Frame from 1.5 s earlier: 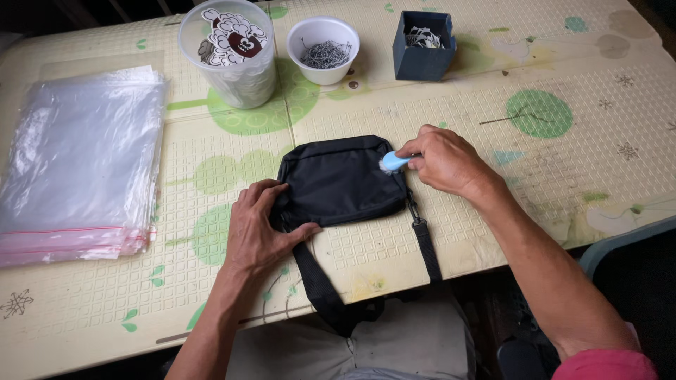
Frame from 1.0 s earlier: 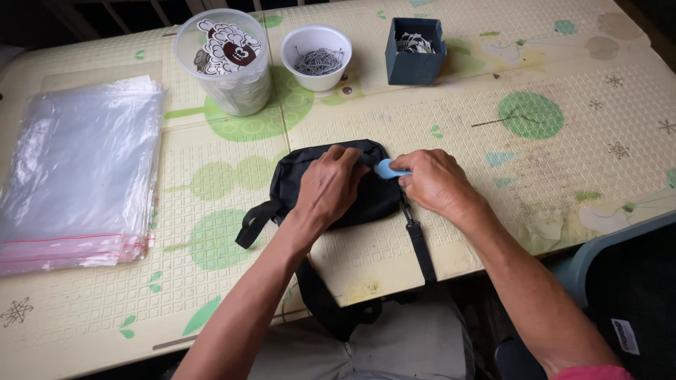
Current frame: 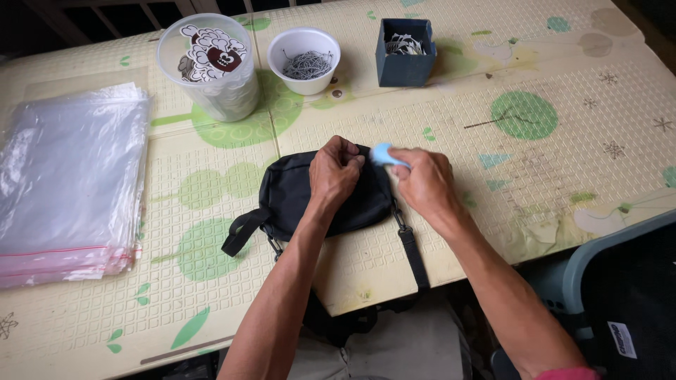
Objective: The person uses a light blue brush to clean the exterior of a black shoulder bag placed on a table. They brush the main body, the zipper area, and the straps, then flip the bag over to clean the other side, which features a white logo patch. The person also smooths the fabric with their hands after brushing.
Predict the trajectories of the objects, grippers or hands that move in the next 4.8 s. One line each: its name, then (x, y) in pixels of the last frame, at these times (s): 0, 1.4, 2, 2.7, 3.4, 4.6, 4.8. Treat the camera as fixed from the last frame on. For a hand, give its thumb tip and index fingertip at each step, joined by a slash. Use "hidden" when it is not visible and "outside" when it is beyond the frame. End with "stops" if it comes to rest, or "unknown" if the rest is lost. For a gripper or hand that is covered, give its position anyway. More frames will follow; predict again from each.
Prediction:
light blue brush: (386, 156) (345, 218) (281, 230) (280, 223) (333, 208) (475, 210) (403, 208)
left hand: (358, 160)/(356, 155) (266, 187)/(250, 182) (253, 207)/(252, 202) (260, 218)/(265, 208) (260, 227)/(280, 205) (302, 214)/(278, 229) (304, 215)/(287, 242)
right hand: (396, 166)/(384, 153) (359, 217)/(347, 213) (298, 224)/(287, 226) (289, 226)/(281, 221) (356, 225)/(337, 210) (482, 233)/(481, 213) (418, 225)/(411, 208)

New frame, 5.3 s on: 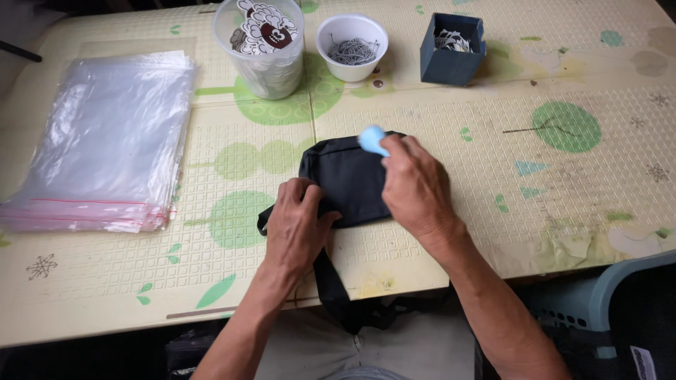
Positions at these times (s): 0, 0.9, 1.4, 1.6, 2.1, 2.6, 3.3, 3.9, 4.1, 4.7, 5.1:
light blue brush: (375, 141) (359, 128) (358, 128) (343, 137) (331, 142) (430, 191) (347, 240) (450, 202) (449, 198) (421, 180) (456, 178)
left hand: (335, 216)/(317, 204) (308, 160)/(301, 151) (342, 188)/(327, 168) (358, 205)/(332, 179) (356, 205)/(330, 177) (359, 205)/(340, 173) (346, 183)/(341, 180) (418, 222)/(419, 176) (414, 209)/(420, 183) (400, 176)/(406, 173) (398, 177)/(403, 176)
right hand: (387, 161)/(380, 146) (367, 143)/(364, 126) (367, 144)/(364, 126) (354, 142)/(349, 134) (343, 143)/(339, 141) (450, 184)/(447, 193) (357, 248)/(349, 243) (452, 216)/(462, 200) (440, 216)/(459, 196) (439, 196)/(435, 182) (464, 194)/(462, 181)

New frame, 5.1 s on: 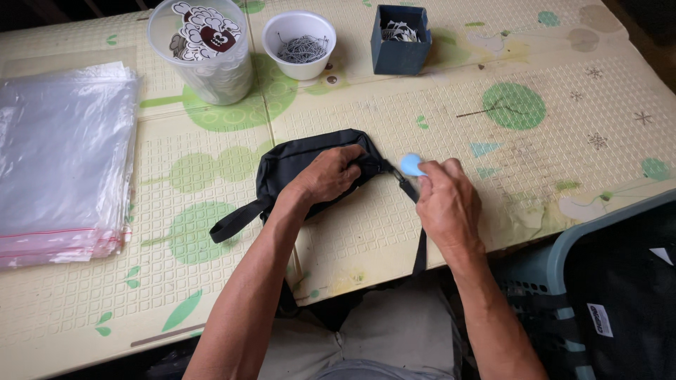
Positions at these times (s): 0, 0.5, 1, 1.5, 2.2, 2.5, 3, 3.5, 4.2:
black shoulder bag: (313, 171) (316, 172) (328, 182) (312, 178) (310, 175) (313, 176) (319, 181) stops
light blue brush: (414, 166) (406, 173) (414, 182) (418, 184) (382, 201) (408, 187) (397, 206) (407, 209) (405, 219)
left hand: (358, 171)/(364, 170) (359, 181)/(385, 155) (392, 202)/(396, 205) (361, 202)/(371, 193) (369, 218)/(371, 194) (373, 219)/(377, 202) (394, 227)/(383, 222) (393, 234)/(385, 235) (381, 226)/(381, 217)
right hand: (423, 181)/(420, 169) (404, 184)/(420, 173) (393, 205)/(417, 188) (430, 192)/(427, 185) (396, 208)/(391, 206) (417, 196)/(414, 191) (407, 211)/(405, 213) (420, 217)/(415, 217) (419, 228)/(414, 223)

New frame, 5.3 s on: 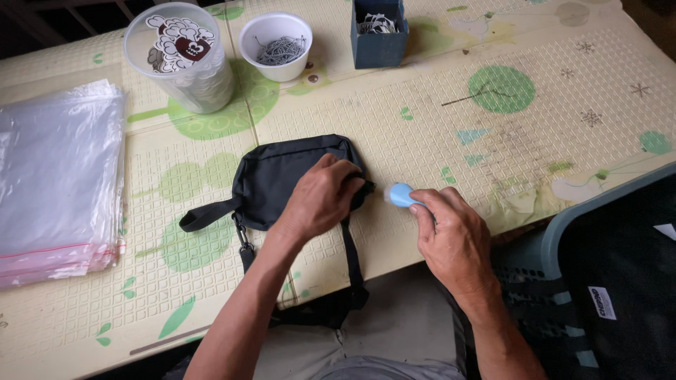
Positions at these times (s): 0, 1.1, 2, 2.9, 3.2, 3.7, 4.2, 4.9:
black shoulder bag: (296, 179) (292, 180) (294, 182) (295, 182) (295, 180) (317, 184) (325, 177) (325, 176)
light blue brush: (402, 195) (359, 180) (376, 180) (301, 211) (295, 195) (317, 191) (306, 239) (297, 227)
left hand: (360, 184)/(357, 176) (333, 173)/(339, 185) (331, 168)/(334, 183) (254, 237)/(221, 208) (241, 239)/(238, 210) (260, 235)/(281, 222) (279, 231)/(302, 217) (289, 238)/(298, 213)
right hand: (414, 205)/(412, 197) (370, 191)/(367, 189) (386, 190)/(382, 187) (309, 233)/(308, 212) (305, 223)/(303, 198) (329, 202)/(322, 186) (321, 250)/(313, 244) (307, 237)/(304, 231)

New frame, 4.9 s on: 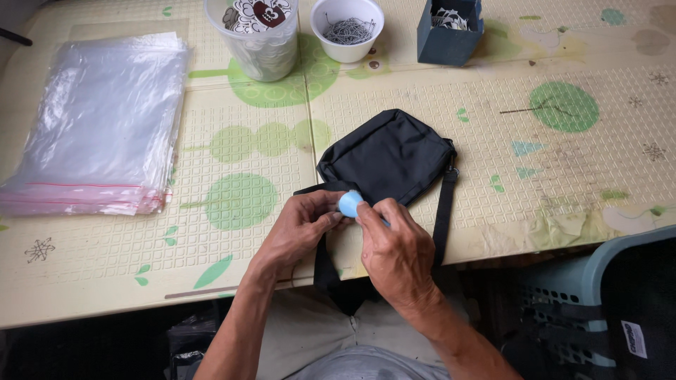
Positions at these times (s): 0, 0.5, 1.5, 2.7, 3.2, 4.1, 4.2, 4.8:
light blue brush: (352, 205) (348, 210) (358, 217) (366, 226) (354, 241) (379, 225) (381, 227) (397, 225)
left hand: (340, 215)/(351, 193) (340, 218)/(348, 192) (346, 241)/(343, 200) (344, 251)/(340, 247) (342, 255)/(327, 243) (350, 260)/(343, 241) (347, 258)/(342, 240) (361, 203)/(367, 194)
right hand: (360, 216)/(358, 210) (357, 224)/(355, 220) (371, 230)/(368, 218) (384, 230)/(387, 241) (368, 249)/(369, 253) (392, 234)/(389, 224) (392, 236)/(390, 226) (408, 239)/(409, 226)

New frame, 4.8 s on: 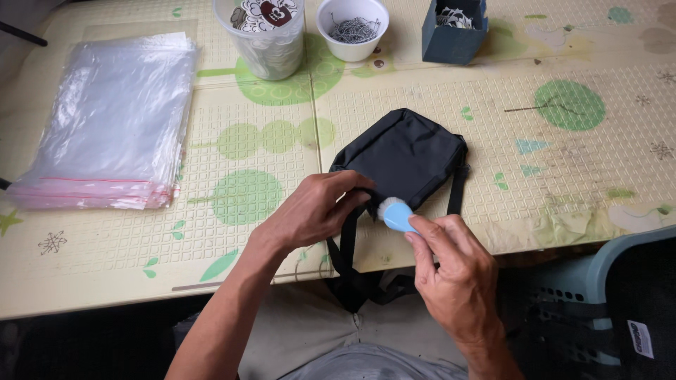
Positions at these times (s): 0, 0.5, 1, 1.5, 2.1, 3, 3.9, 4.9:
black shoulder bag: (399, 160) (401, 162) (389, 154) (382, 153) (383, 154) (386, 154) stops
light blue brush: (399, 217) (376, 219) (381, 193) (370, 197) (375, 196) (360, 206) (364, 215) (369, 228)
left hand: (364, 196)/(370, 187) (366, 198)/(369, 203) (340, 194)/(347, 192) (337, 221)/(325, 218) (346, 205)/(341, 202) (366, 224)/(340, 203) (373, 234)/(343, 204) (368, 240)/(343, 203)
right hand: (411, 232)/(411, 219) (387, 233)/(385, 223) (373, 225)/(387, 183) (365, 209)/(377, 205) (367, 207)/(376, 203) (373, 213)/(360, 197) (389, 221)/(369, 206) (377, 236)/(384, 238)

